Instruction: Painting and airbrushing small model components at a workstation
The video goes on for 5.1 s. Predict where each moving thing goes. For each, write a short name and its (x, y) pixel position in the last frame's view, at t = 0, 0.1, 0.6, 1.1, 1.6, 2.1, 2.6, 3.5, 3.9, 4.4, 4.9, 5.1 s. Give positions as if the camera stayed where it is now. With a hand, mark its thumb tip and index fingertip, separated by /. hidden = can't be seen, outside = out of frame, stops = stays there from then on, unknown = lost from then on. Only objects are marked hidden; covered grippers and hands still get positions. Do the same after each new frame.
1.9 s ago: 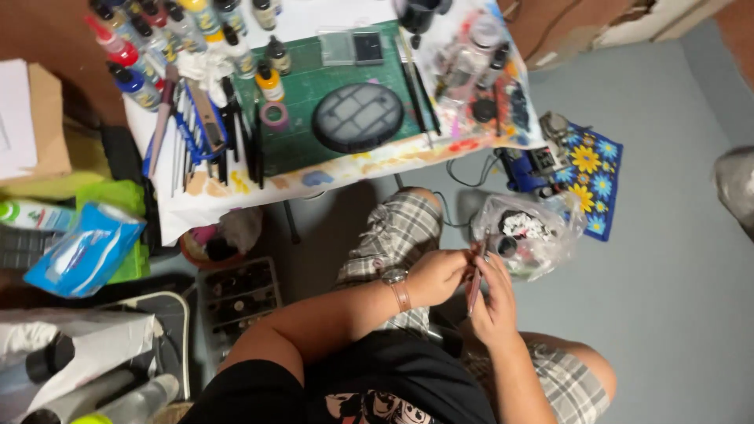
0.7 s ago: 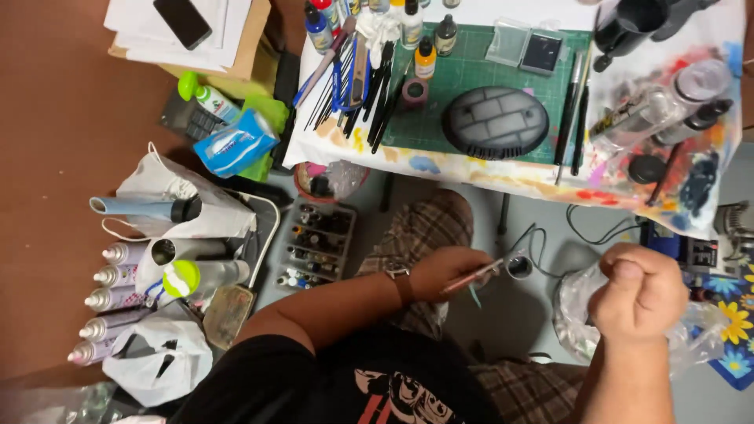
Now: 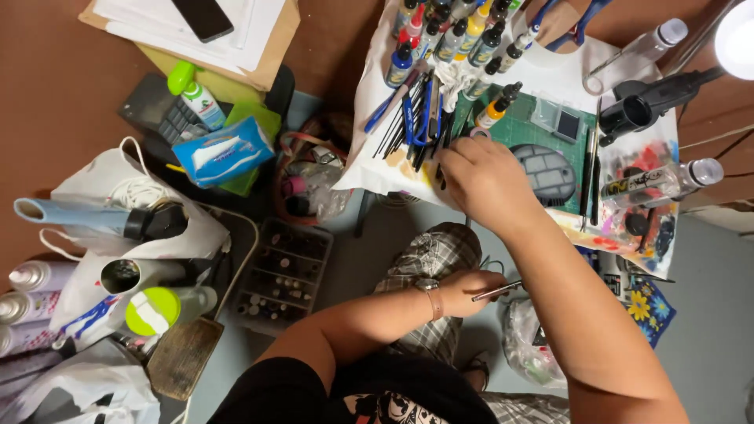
silver airbrush: (504, 289) (500, 290) (490, 295) (496, 295) (495, 294) (504, 289) (502, 289) (493, 287) (494, 288) (473, 295) (495, 286) (498, 289)
crumpled white tissue: (455, 78) (455, 78) (440, 80) (514, 33) (473, 37) (457, 58) stops
blue utility knife: (425, 112) (425, 112) (425, 112) (425, 112) (425, 112) (425, 112) (447, 99) (449, 95) (463, 120) (430, 91) (441, 110) (441, 110)
left hand: (510, 277)/(500, 295) (500, 283)/(493, 299) (493, 301)/(500, 302) (486, 299)/(501, 302) (490, 298)/(502, 301) (497, 293)/(502, 296) (498, 289)/(504, 295) (505, 285)/(505, 294) (499, 284)/(509, 294) (498, 280)/(503, 284) (498, 289)/(497, 297) (505, 293)/(501, 302)
right hand: (448, 165)/(445, 160) (441, 151)/(438, 146) (452, 91)/(447, 64) (547, 47)/(540, 39) (501, 38)/(492, 24) (422, 131)/(422, 123) (426, 143)/(424, 133) (444, 131)/(448, 99) (465, 150)/(465, 123) (424, 119)/(428, 107) (544, 135)/(553, 114) (591, 164)/(595, 161)

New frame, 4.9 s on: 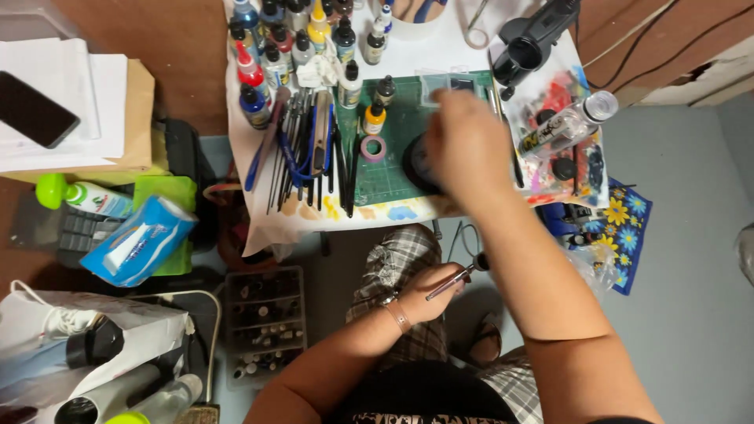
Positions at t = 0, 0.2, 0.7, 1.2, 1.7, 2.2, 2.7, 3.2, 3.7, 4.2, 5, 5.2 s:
silver airbrush: (454, 279) (457, 282) (455, 280) (455, 280) (457, 273) (445, 273) (439, 269) (510, 277) (553, 279) (568, 297) (544, 294) (538, 290)
crumpled white tissue: (318, 72) (318, 72) (318, 72) (318, 72) (318, 72) (386, 99) (492, 143) (529, 293) (566, 299) (579, 315) (561, 309) (554, 305)
black paintbrush with silver ferrule: (496, 108) (496, 108) (496, 99) (505, 74) (422, 56) (317, 49) (549, 185) (589, 336) (721, 391) (670, 373) (693, 373) (698, 376)
left hand: (457, 282)/(460, 289) (465, 284)/(464, 294) (463, 282)/(468, 291) (463, 283)/(470, 284) (463, 275)/(465, 278) (460, 273)/(447, 284) (456, 266)/(451, 276) (534, 298)/(533, 286) (570, 291)/(572, 278) (575, 305)/(582, 295) (552, 310)/(561, 303) (545, 308)/(555, 301)
right hand: (434, 123)/(432, 98) (501, 123)/(504, 118) (496, 120)/(499, 116) (503, 122)/(496, 104) (397, 42)/(422, 23) (348, 65)/(337, 39) (524, 153)/(539, 148) (537, 310)/(554, 308) (650, 370)/(636, 344) (589, 337)/(588, 333) (603, 335)/(598, 331) (604, 336)/(601, 330)

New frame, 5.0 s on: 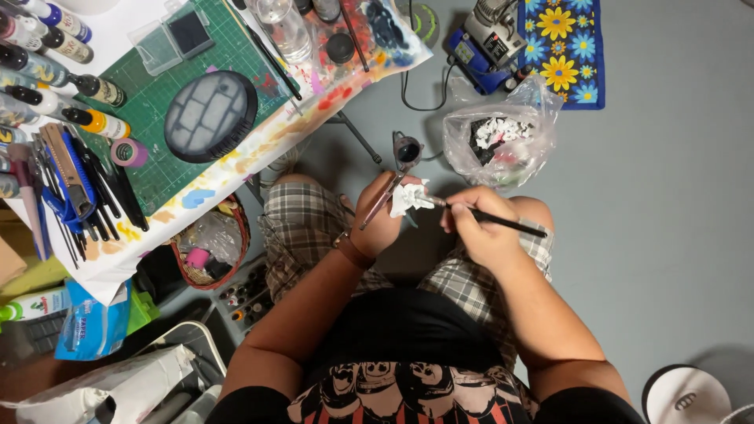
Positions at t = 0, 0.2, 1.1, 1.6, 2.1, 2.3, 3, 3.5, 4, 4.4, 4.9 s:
silver airbrush: (388, 192) (385, 189) (359, 203) (299, 226) (306, 237) (308, 235) (309, 234) (302, 235) (322, 233) (348, 221) (348, 221)
crumpled white tissue: (410, 198) (406, 196) (385, 202) (275, 113) (154, 22) (138, 42) stops
black paintbrush with silver ferrule: (483, 217) (481, 219) (428, 202) (323, 142) (211, 46) (263, 92) (229, 84) (184, 55) (419, 203) (415, 218) (407, 210)
left hand: (401, 204)/(410, 192) (399, 204)/(409, 191) (385, 189)/(383, 195) (304, 217)/(310, 214) (309, 231)/(323, 225) (315, 229)/(326, 227) (315, 227)/(326, 218) (305, 229)/(319, 220) (328, 220)/(331, 221) (354, 211)/(356, 209) (356, 210)/(358, 207)
right hand: (453, 204)/(446, 202) (450, 205)/(444, 202) (394, 209)/(409, 189) (300, 123)/(304, 125) (220, 36)/(185, 19) (244, 84)/(223, 73) (210, 82)/(198, 69) (172, 41)/(171, 31) (392, 215)/(396, 200) (394, 218)/(395, 214) (387, 211)/(390, 209)

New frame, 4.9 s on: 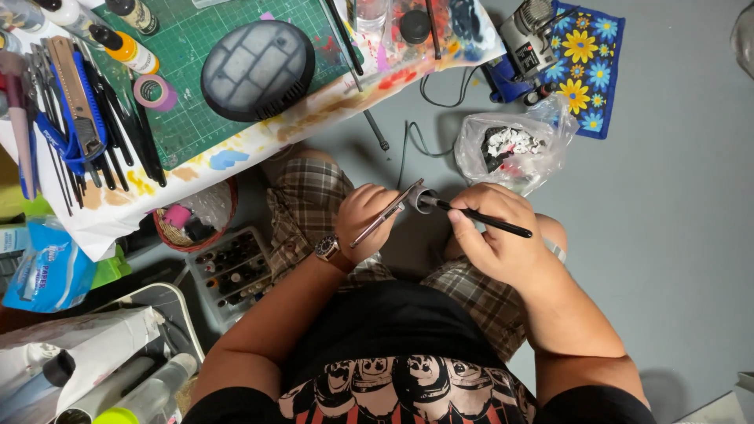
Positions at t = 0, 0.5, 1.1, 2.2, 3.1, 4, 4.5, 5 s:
silver airbrush: (389, 211) (389, 209) (387, 209) (366, 195) (365, 198) (347, 204) (225, 189) (216, 190)
black paintbrush with silver ferrule: (475, 216) (470, 217) (498, 198) (476, 63) (487, 47) (534, 162) (340, 111) (296, 103)
left hand: (400, 202)/(401, 198) (399, 201)/(400, 200) (398, 199)/(398, 197) (380, 189)/(381, 193) (380, 193)/(379, 197) (365, 200)/(373, 189) (232, 161)/(252, 174) (228, 155)/(234, 136)
right hand: (453, 212)/(454, 211) (449, 211)/(452, 213) (480, 191)/(478, 193) (458, 65)/(460, 56) (463, 44)/(462, 43) (521, 161)/(519, 149) (316, 119)/(309, 114) (282, 113)/(274, 104)

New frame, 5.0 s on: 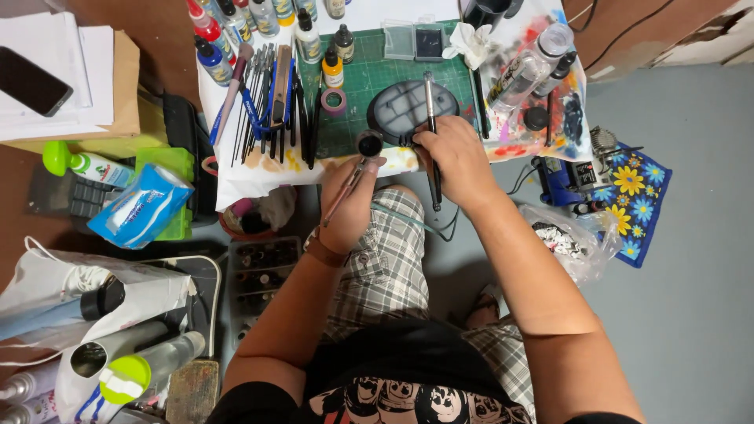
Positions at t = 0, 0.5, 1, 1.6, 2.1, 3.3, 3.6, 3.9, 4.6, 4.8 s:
silver airbrush: (351, 184) (375, 189) (407, 234) (409, 244) (423, 245) stops
black paintbrush with silver ferrule: (432, 141) (512, 185) (555, 244) (631, 261) (590, 152) (561, 158) (559, 159) (577, 161) (585, 167) (578, 169)
oval gray stone-pattern model base: (412, 112) (453, 178) (488, 236) stops
left hand: (375, 160)/(383, 149) (435, 193)/(410, 179) (470, 237)/(448, 228) (452, 231)/(439, 234) (441, 241)/(443, 244) (456, 236)/(441, 248) (446, 237)/(445, 242) (448, 240)/(443, 246) (453, 236)/(446, 243) (449, 239)/(448, 239)
right hand: (417, 145)/(416, 136) (479, 200)/(486, 187) (515, 251)/(530, 238) (621, 252)/(633, 245) (568, 146)/(566, 141) (539, 149)/(536, 148) (535, 149)/(533, 151) (555, 154)/(552, 155) (564, 154)/(562, 158) (555, 159)/(551, 164)

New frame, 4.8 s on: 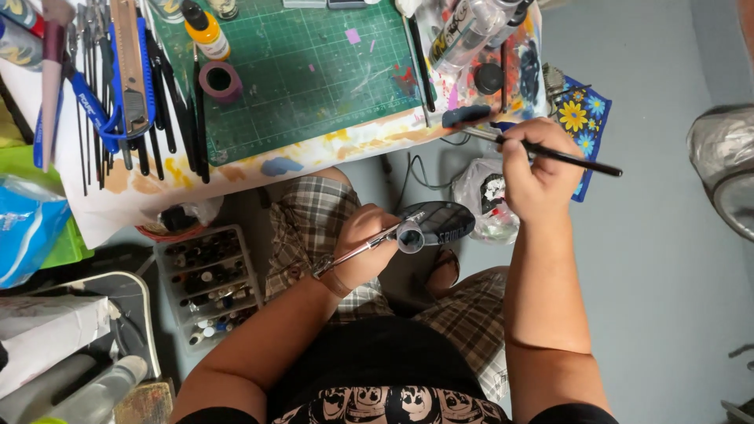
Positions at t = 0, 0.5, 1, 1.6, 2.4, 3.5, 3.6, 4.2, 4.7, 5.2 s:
silver airbrush: (372, 241) (371, 246) (373, 245) (373, 246) (372, 246) (370, 243) (370, 243) (368, 241) (356, 234) (357, 246)
black paintbrush with silver ferrule: (540, 150) (466, 143) (455, 148) (442, 155) (447, 124) (474, 145) (455, 150) (442, 158) (561, 294) (550, 237)
right hand: (513, 138)/(509, 143) (434, 137)/(435, 140) (424, 142)/(422, 141) (412, 150)/(412, 151) (415, 123)/(411, 129) (447, 136)/(444, 146) (418, 144)/(420, 147) (405, 154)/(407, 156) (542, 287)/(543, 275) (541, 233)/(543, 222)

